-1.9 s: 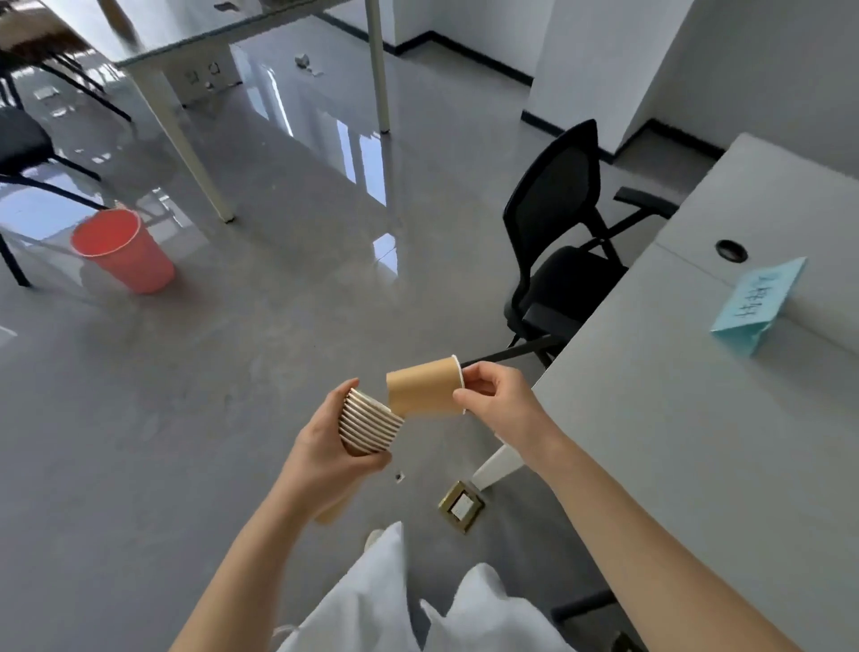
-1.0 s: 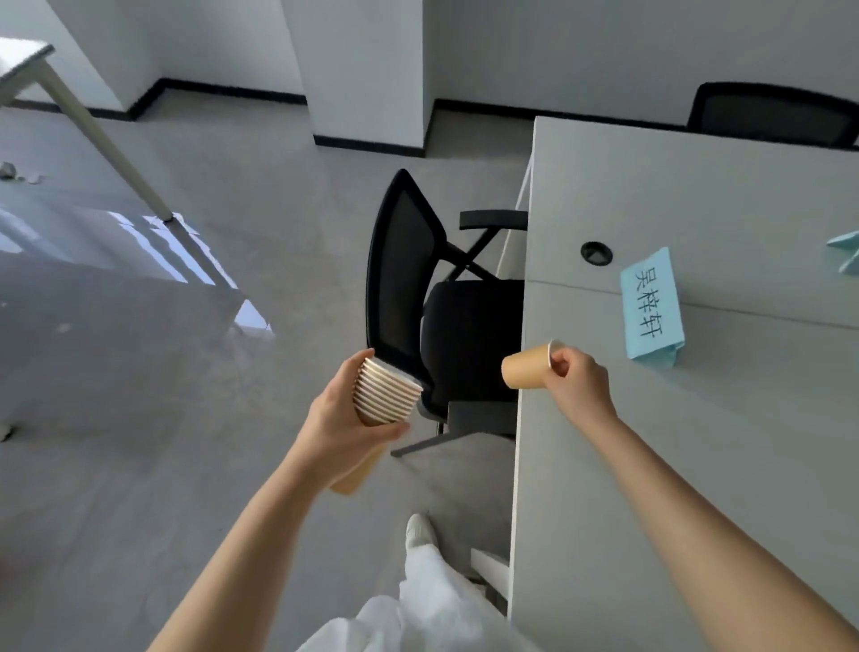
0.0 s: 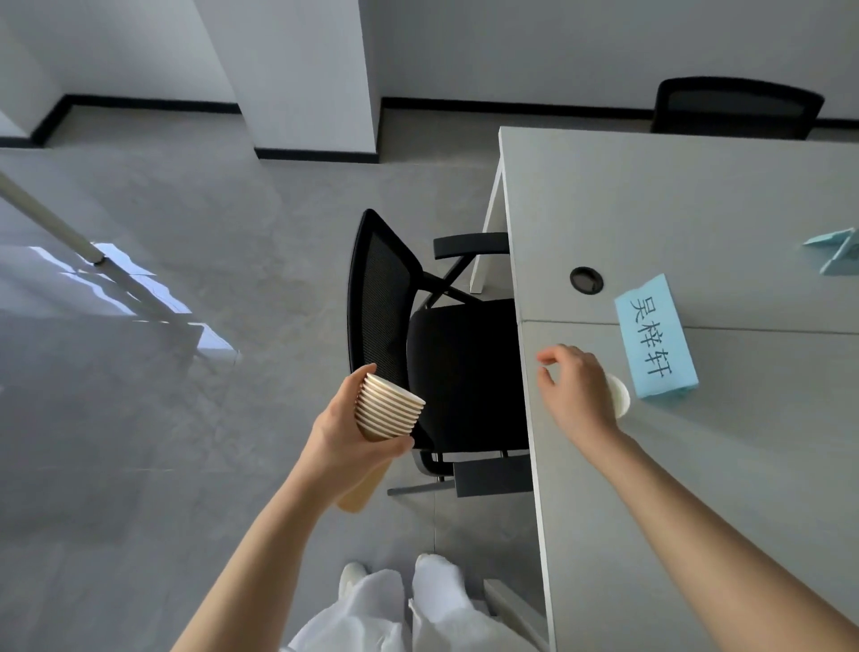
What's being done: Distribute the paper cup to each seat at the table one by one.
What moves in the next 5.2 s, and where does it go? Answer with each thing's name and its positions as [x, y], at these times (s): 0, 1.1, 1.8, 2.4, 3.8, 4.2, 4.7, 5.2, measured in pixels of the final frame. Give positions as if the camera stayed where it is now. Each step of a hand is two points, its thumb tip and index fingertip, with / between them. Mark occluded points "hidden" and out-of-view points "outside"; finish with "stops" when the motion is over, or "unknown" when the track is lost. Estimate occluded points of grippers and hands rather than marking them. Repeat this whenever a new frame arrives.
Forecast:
stack of brown paper cups: [381, 425] [197, 215] [286, 76] [331, 10] outside [689, 3] [745, 27] [760, 23]
brown paper cup: hidden [230, 207] [318, 75] [366, 16] [652, 46] [707, 91] [761, 148] [759, 151]
left hand: [408, 441]/[378, 367] [203, 240]/[218, 178] [289, 86]/[304, 65] [333, 22]/outside outside [682, 9]/outside [732, 37]/[780, 21] [748, 30]/[776, 23]
right hand: [547, 370]/[542, 360] [212, 207]/[211, 196] [317, 64]/[319, 56] [364, 1]/outside [655, 16]/[661, 23] [718, 60]/[714, 67] [767, 118]/[769, 127] [791, 25]/[790, 28]

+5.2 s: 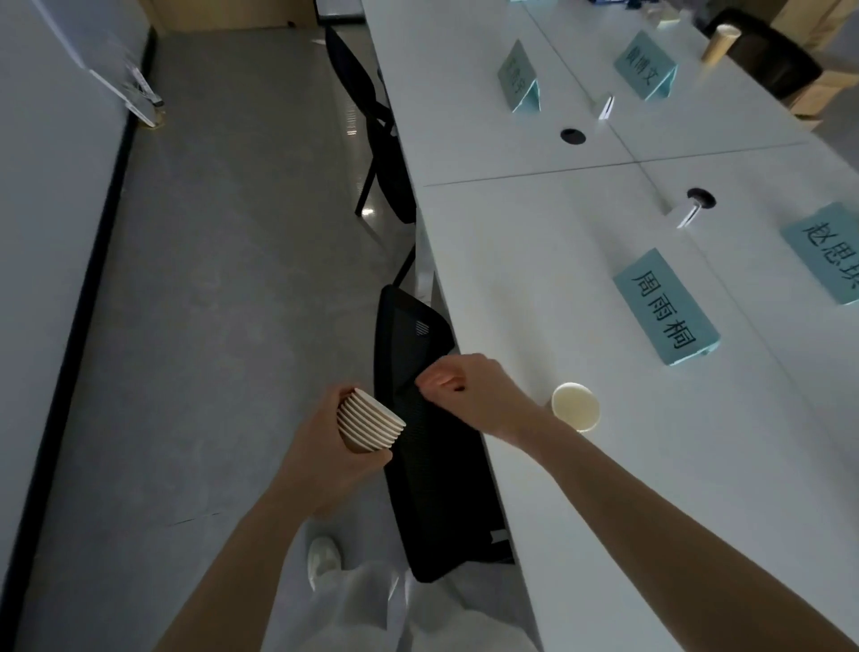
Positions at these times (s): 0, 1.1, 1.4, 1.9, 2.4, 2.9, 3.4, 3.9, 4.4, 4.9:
stack of brown paper cups: [365, 426] [210, 255] [244, 165] [274, 91] [304, 31] [353, 11] [368, 4] outside outside outside
brown paper cup: hidden [270, 273] [299, 193] [327, 132] [370, 89] [463, 117] [468, 127] [474, 136] [474, 136] hidden
left hand: [391, 455]/[363, 394] [217, 275]/[218, 230] [251, 182]/[254, 145] [280, 104]/[284, 72] [305, 45]/[310, 20] [355, 23]/outside [370, 14]/outside outside outside outside
right hand: [429, 392]/[419, 385] [227, 238]/[232, 237] [275, 142]/[278, 144] [315, 74]/[317, 74] [357, 30]/[357, 25] [445, 61]/[439, 66] [426, 26]/[425, 28] outside outside outside

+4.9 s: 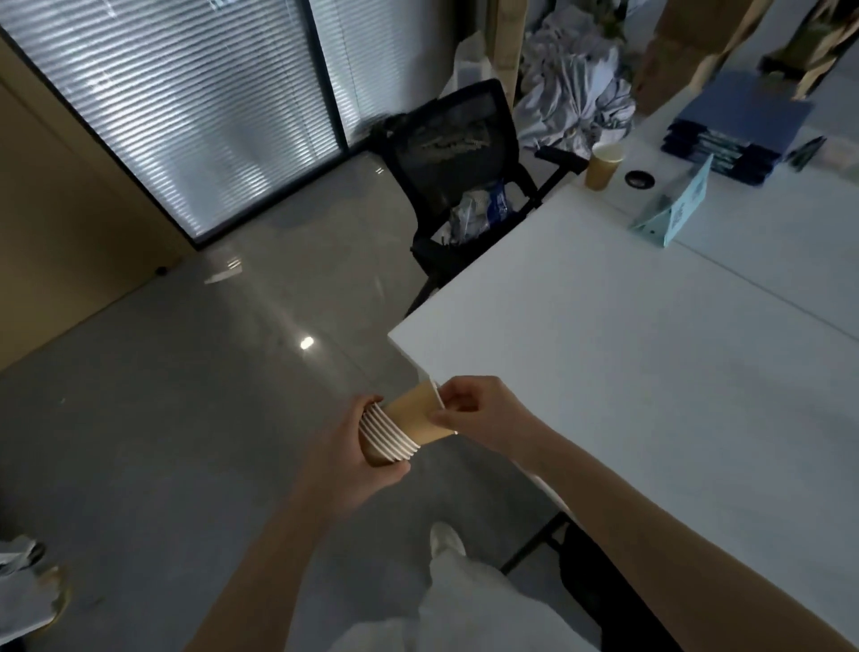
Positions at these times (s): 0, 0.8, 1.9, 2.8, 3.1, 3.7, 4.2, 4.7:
stack of brown paper cups: [388, 433] [331, 239] [492, 203] [487, 242] stops
brown paper cup: [604, 165] [604, 165] [604, 165] [604, 165] [604, 165] [608, 165] [620, 205] [650, 236]
left hand: [409, 469]/[386, 400] [323, 243]/[337, 200] [507, 176]/[494, 173] [489, 221]/[491, 218] [510, 195]/[514, 191] [576, 195]/[562, 189] [568, 207]/[561, 187] [555, 253]/[552, 232]
right hand: [433, 417]/[432, 410] [329, 205]/[326, 223] [486, 194]/[500, 203] [499, 228]/[508, 233] [539, 183]/[549, 179] [587, 165]/[621, 165] [598, 202]/[629, 204] [628, 232]/[659, 237]

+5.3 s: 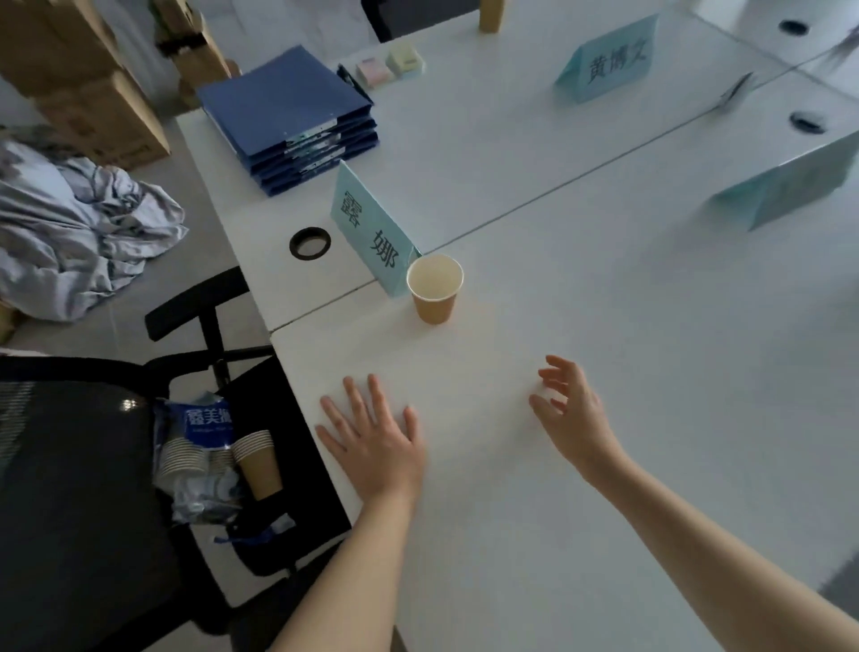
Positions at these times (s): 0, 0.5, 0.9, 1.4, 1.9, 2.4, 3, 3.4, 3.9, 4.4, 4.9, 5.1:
brown paper cup: hidden outside outside outside outside outside outside outside [855, 154] stops
left hand: [409, 412]/[372, 383] [596, 547]/[581, 505] outside outside outside outside outside outside/[836, 237] outside/[830, 241] outside outside outside
right hand: [536, 399]/[546, 363] outside/[854, 496] outside outside outside outside outside outside outside outside outside outside

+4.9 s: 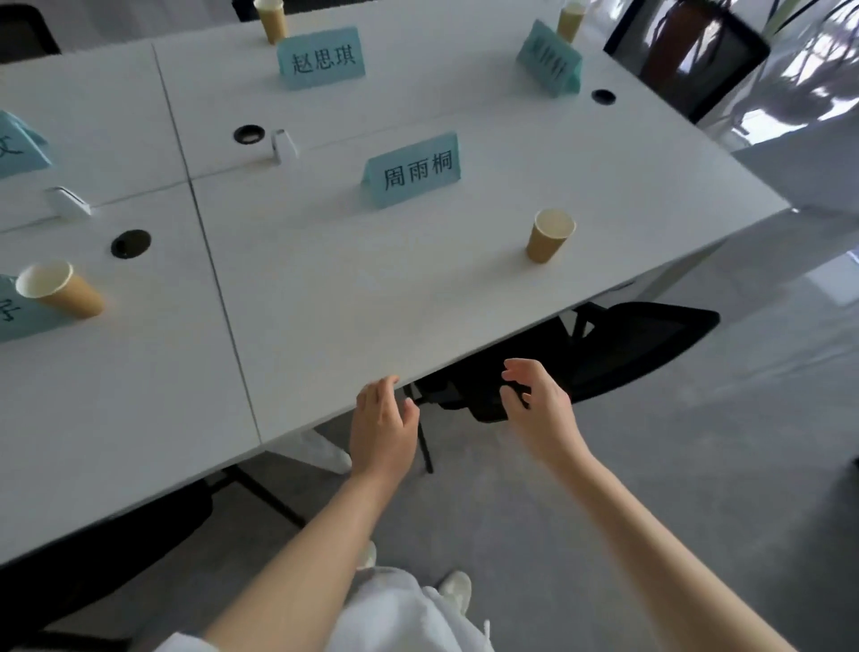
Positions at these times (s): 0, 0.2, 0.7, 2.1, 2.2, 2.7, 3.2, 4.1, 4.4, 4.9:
brown paper cup: [549, 235] [549, 235] [549, 235] [481, 144] [476, 143] stops
left hand: [405, 400]/[395, 380] [445, 354]/[431, 340] [486, 276]/[469, 272] [488, 239]/[455, 242] [488, 239]/[455, 242] [496, 235]/[457, 242] [626, 222]/[603, 215] [774, 131]/[759, 127] [760, 82]/[745, 79] [739, 48]/[724, 50]
right hand: [507, 387]/[505, 362] [553, 366]/[551, 342] [563, 263]/[578, 242] [480, 158]/[481, 143] [474, 157]/[475, 143] [553, 200]/[548, 175] [724, 205]/[716, 193] outside/[851, 69] [837, 22]/[827, 17] outside

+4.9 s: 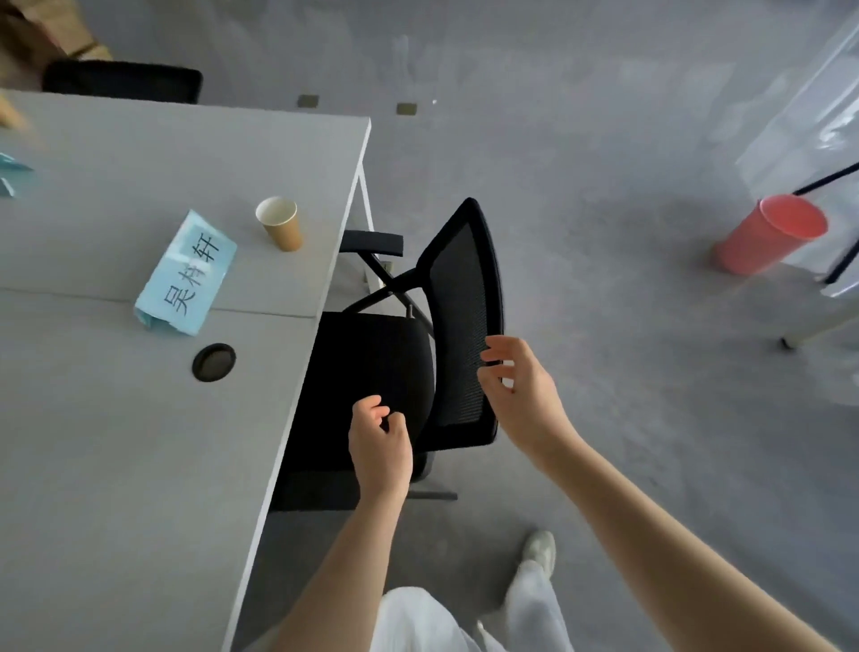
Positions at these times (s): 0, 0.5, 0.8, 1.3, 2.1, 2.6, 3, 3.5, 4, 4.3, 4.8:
brown paper cup: [281, 223] [281, 223] [281, 223] [281, 223] [228, 208] [222, 215] stops
left hand: [389, 414]/[378, 399] [416, 345]/[396, 342] [366, 291]/[347, 293] [295, 287]/[271, 292] [282, 278]/[252, 286] [282, 278]/[250, 287] [327, 241]/[305, 245] [420, 99]/[412, 99] [372, 61]/[365, 61] [307, 32]/[301, 37] [250, 26]/[244, 31]
right hand: [487, 367]/[487, 336] [497, 254]/[485, 238] [424, 222]/[413, 208] [323, 232]/[311, 214] [233, 226]/[230, 204] [274, 226]/[261, 205] [360, 172]/[351, 168] [451, 57]/[441, 58] [396, 12]/[387, 14] outside outside

